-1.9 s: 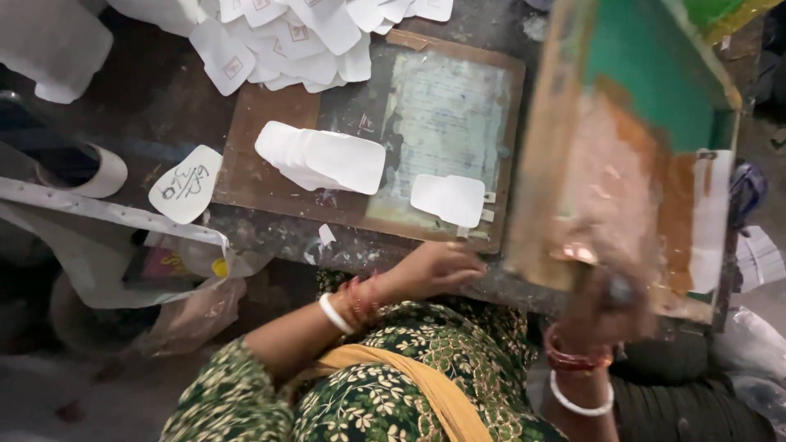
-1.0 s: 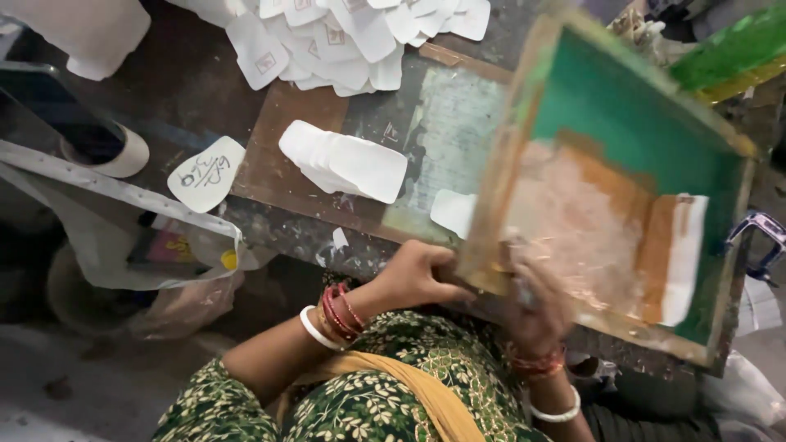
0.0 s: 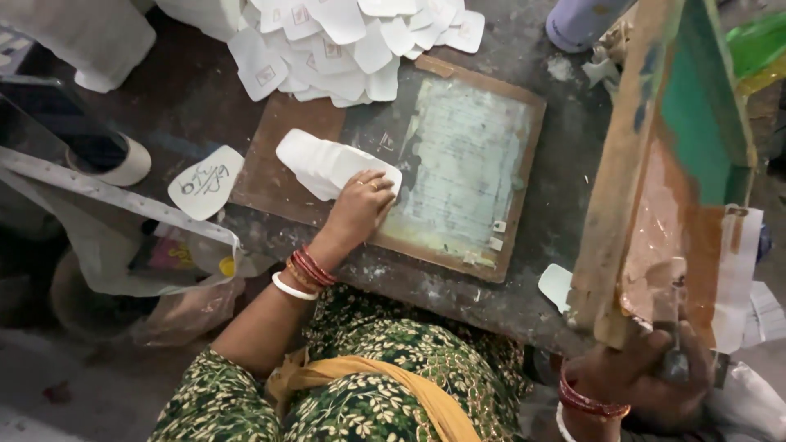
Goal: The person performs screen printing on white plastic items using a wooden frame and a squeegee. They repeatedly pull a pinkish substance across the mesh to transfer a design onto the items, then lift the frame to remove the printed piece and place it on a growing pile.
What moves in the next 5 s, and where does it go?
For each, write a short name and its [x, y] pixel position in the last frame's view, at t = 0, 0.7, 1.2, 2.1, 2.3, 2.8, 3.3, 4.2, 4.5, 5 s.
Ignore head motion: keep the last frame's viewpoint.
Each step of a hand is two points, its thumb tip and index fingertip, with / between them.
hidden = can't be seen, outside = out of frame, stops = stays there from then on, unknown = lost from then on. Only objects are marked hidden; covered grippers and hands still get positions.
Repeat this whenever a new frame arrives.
wooden screen printing frame with green mesh: [673, 178] [706, 202] [711, 203] [591, 199] [588, 205] [589, 201] [631, 191] [690, 191] [699, 197] [613, 189]
small ink-covered squeegee: [666, 292] [709, 303] [720, 299] [508, 254] [489, 226] [478, 252] [587, 278] [699, 287] [713, 293] [535, 269]
flat white plastic piece: [366, 173] [398, 194] [463, 213] [435, 205] [435, 205] [435, 205] [470, 226] [370, 21] stops
flat white plastic piece: hidden hidden [374, 177] [374, 177] [374, 177] [374, 177] [374, 177] [475, 192] [477, 212] [458, 205]
left hand: [392, 206]/[395, 195] [403, 239]/[415, 225] [476, 252]/[493, 237] [441, 281]/[413, 263] [440, 284]/[413, 264] [439, 280]/[418, 259] [449, 211]/[443, 195] [483, 232]/[497, 217] [479, 252]/[494, 238] [456, 255]/[465, 270]
right hand: [665, 339]/[682, 332] [715, 356]/[733, 357] [723, 351]/[743, 349] [509, 255]/[520, 247] [492, 226]/[496, 227] [480, 280]/[480, 258] [592, 296]/[602, 289] [693, 329]/[707, 330] [713, 338]/[725, 338] [541, 277]/[547, 262]

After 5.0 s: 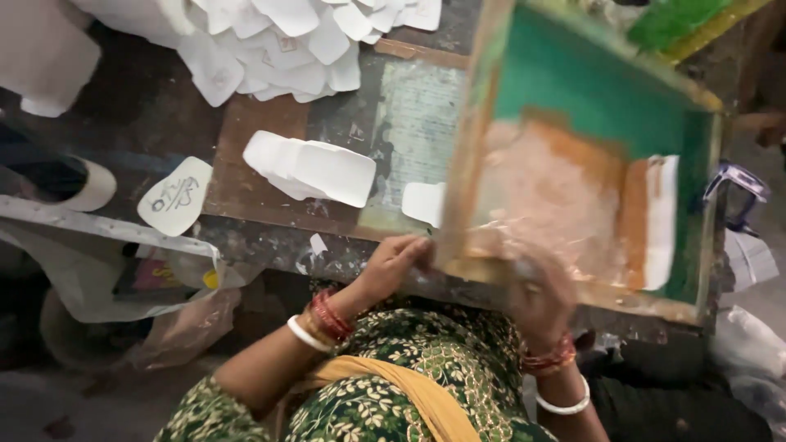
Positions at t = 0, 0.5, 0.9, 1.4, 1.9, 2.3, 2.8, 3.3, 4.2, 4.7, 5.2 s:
wooden screen printing frame with green mesh: [580, 160] [566, 172] [578, 163] [601, 159] [632, 153] [653, 151] [659, 154] [663, 156] [561, 167] [586, 159] [614, 152]
small ink-covered squeegee: [510, 252] [453, 199] [512, 250] [570, 258] [633, 265] [673, 246] [679, 247] [681, 247] [451, 220] [545, 246] [595, 252]
flat white plastic piece: [424, 203] [424, 203] [424, 203] [390, 94] [273, 17] stops
flat white plastic piece: [336, 172] [336, 172] [336, 172] [336, 172] [417, 197] [434, 192] [433, 190] [437, 201] [405, 194] [436, 208] [439, 220]
left hand: [432, 246]/[444, 259] [416, 272]/[390, 258] [441, 280]/[419, 272] [365, 127]/[355, 121] [433, 246]/[448, 228] [453, 232]/[469, 217] [454, 221]/[468, 204] [457, 234]/[469, 229] [420, 268]/[392, 254] [435, 199]/[432, 182] [429, 195]/[421, 183]
right hand: [517, 259]/[522, 243] [459, 217]/[447, 204] [507, 267]/[515, 259] [574, 280]/[584, 273] [632, 292]/[650, 284] [676, 290]/[689, 288] [684, 295]/[700, 292] [694, 298]/[709, 290] [460, 242]/[445, 227] [553, 265]/[564, 259] [603, 279]/[619, 274]

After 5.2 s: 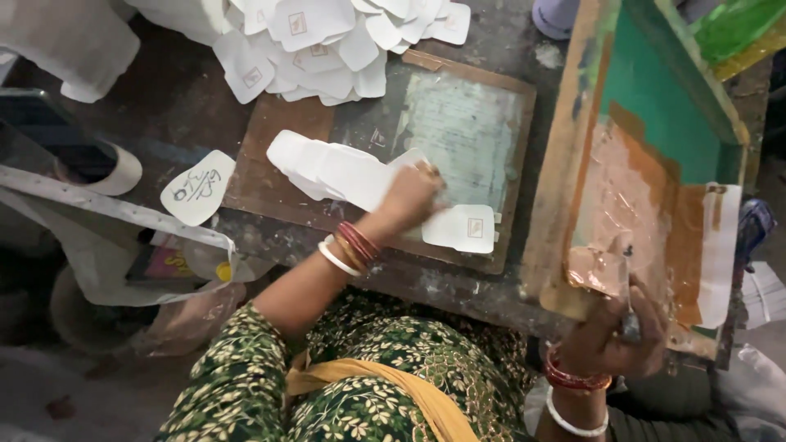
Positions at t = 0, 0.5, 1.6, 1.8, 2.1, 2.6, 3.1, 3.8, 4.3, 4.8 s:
wooden screen printing frame with green mesh: [639, 172] [666, 159] [621, 166] [576, 189] [578, 191] [613, 174] [700, 173] [709, 177] [721, 192] [731, 171]
small ink-covered squeegee: [614, 270] [679, 270] [584, 262] [480, 228] [474, 185] [554, 265] [739, 293] [749, 296] [761, 294] [753, 286]
flat white plastic piece: [458, 228] [328, 23] [328, 23] [328, 23] [328, 23] [328, 23] [328, 23] hidden hidden hidden
flat white plastic piece: [404, 167] [404, 167] [404, 167] [404, 167] [404, 167] [404, 167] [425, 102] [348, 18] stops
flat white plastic piece: hidden hidden [355, 178] [355, 178] [355, 178] [355, 178] [355, 178] [354, 183] [457, 189] [470, 208]
left hand: [445, 204]/[438, 191] [391, 140]/[383, 128] [464, 279]/[476, 274] [434, 283]/[406, 269] [428, 276]/[405, 260] [466, 279]/[473, 263] [389, 122]/[384, 124] [400, 212]/[408, 196] [463, 228]/[478, 214] [470, 248]/[480, 240]
right hand: [622, 297]/[638, 293] [682, 317]/[696, 312] [618, 277]/[618, 275] [487, 236]/[490, 226] [476, 202]/[468, 188] [546, 281]/[556, 276] [743, 338]/[761, 339] [753, 352]/outside [764, 358]/outside [759, 341]/[772, 339]

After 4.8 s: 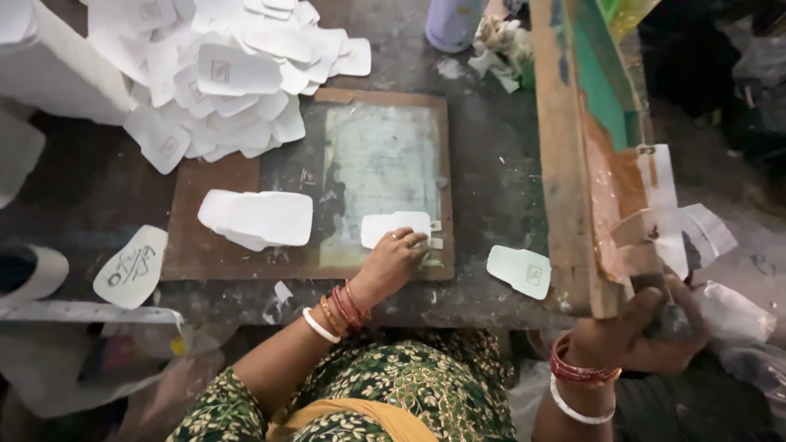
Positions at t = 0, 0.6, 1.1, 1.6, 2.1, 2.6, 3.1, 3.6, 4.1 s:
wooden screen printing frame with green mesh: [598, 147] [514, 218] [505, 188] [500, 191] [497, 153] [457, 148] [561, 172] [594, 158] [584, 158]
small ink-covered squeegee: [642, 243] [464, 271] [419, 230] [415, 270] [503, 249] [463, 238] [564, 255] [613, 242] [606, 234]
flat white plastic piece: [395, 228] [354, 243] [354, 243] [354, 243] [376, 233] [318, 184] [268, 142] stops
flat white plastic piece: [275, 217] [275, 217] [275, 217] [275, 217] [275, 217] [275, 217] [275, 217] [328, 217] [387, 213]
left hand: [417, 263]/[425, 253] [398, 325]/[368, 316] [396, 301]/[364, 291] [393, 307]/[363, 296] [350, 233]/[347, 226] [299, 233]/[295, 228] [276, 205]/[253, 177] [357, 242]/[351, 218] [407, 240]/[415, 227]
right hand: [656, 292]/[672, 287] [473, 273]/[473, 268] [419, 232]/[427, 232] [426, 295]/[412, 277] [518, 264]/[527, 260] [479, 262]/[491, 253] [578, 288]/[591, 280] [627, 281]/[641, 275] [631, 270]/[646, 267]

